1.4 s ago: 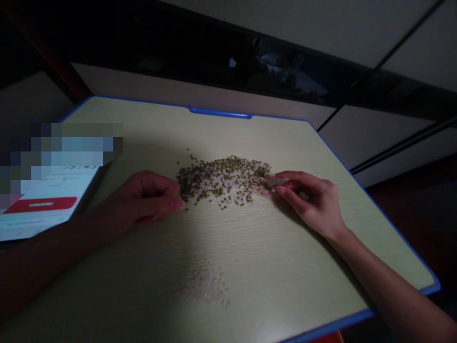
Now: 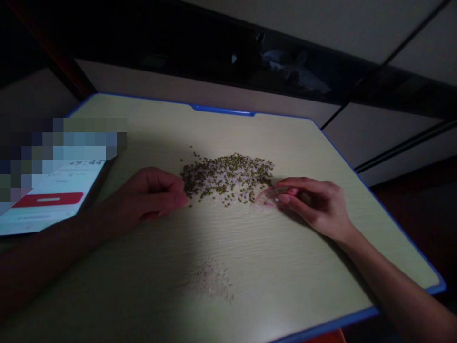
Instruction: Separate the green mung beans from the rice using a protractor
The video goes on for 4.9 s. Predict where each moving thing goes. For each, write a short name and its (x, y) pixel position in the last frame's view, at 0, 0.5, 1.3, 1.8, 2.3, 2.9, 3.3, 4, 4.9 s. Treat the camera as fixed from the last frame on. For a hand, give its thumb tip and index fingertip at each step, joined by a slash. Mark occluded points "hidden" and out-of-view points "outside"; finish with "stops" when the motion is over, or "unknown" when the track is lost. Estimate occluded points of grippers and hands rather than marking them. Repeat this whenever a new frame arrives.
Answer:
clear pink plastic protractor: (270, 196) (275, 190) (269, 196) (273, 189) (269, 186) (269, 193) (267, 199) (267, 194) (262, 186)
right hand: (280, 198)/(275, 187) (283, 194)/(278, 183) (278, 199)/(273, 189) (281, 192)/(276, 182) (278, 191)/(273, 181) (278, 196)/(273, 186) (278, 201)/(270, 191) (278, 197)/(272, 186) (272, 190)/(267, 180)

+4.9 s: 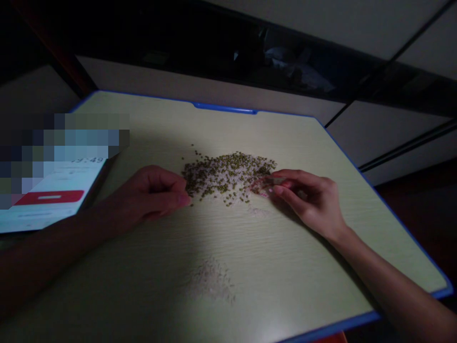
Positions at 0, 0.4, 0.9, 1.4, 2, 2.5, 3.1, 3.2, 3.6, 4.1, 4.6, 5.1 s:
clear pink plastic protractor: (264, 185) (267, 191) (265, 188) (267, 186) (264, 195) (261, 201) (250, 221) (248, 224) (299, 212) (252, 220) (200, 244) (184, 298)
small pile of white rice: (212, 280) (212, 280) (212, 280) (212, 280) (212, 280) (212, 280) (212, 280) (212, 280) (212, 280) (212, 280) (212, 280) (203, 308)
left hand: (190, 200)/(158, 214) (191, 199)/(157, 214) (192, 201)/(158, 214) (192, 200)/(161, 214) (191, 200)/(159, 215) (191, 200)/(159, 216) (190, 202)/(162, 215) (190, 202)/(162, 216) (192, 201)/(166, 215) (196, 203)/(166, 216) (199, 202)/(169, 217) (201, 202)/(171, 215)
right hand: (275, 189)/(269, 179) (275, 195)/(269, 185) (276, 192)/(271, 182) (276, 189)/(272, 180) (274, 196)/(268, 186) (271, 202)/(263, 193) (264, 222)/(253, 212) (263, 225)/(253, 214) (310, 221)/(313, 209) (263, 227)/(268, 221) (210, 250)/(202, 230) (187, 296)/(175, 274)

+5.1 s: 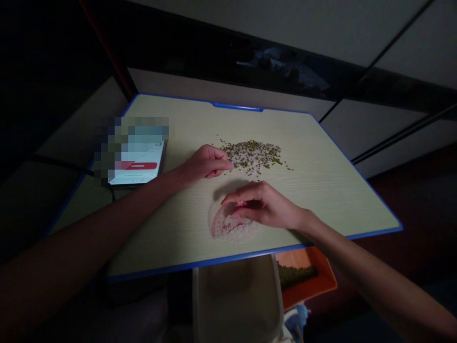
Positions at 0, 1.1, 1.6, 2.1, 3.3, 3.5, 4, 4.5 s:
clear pink plastic protractor: (228, 220) (268, 204) (231, 214) (230, 230) (255, 225) (236, 225) (226, 240) (252, 219)
small pile of white rice: (239, 230) (243, 243) (243, 243) (241, 254) (233, 284) stops
right hand: (231, 217)/(220, 210) (277, 207)/(275, 200) (242, 216)/(237, 206) (233, 229)/(224, 218) (265, 227)/(257, 214) (243, 224)/(233, 214) (229, 237)/(219, 225) (257, 222)/(248, 209)

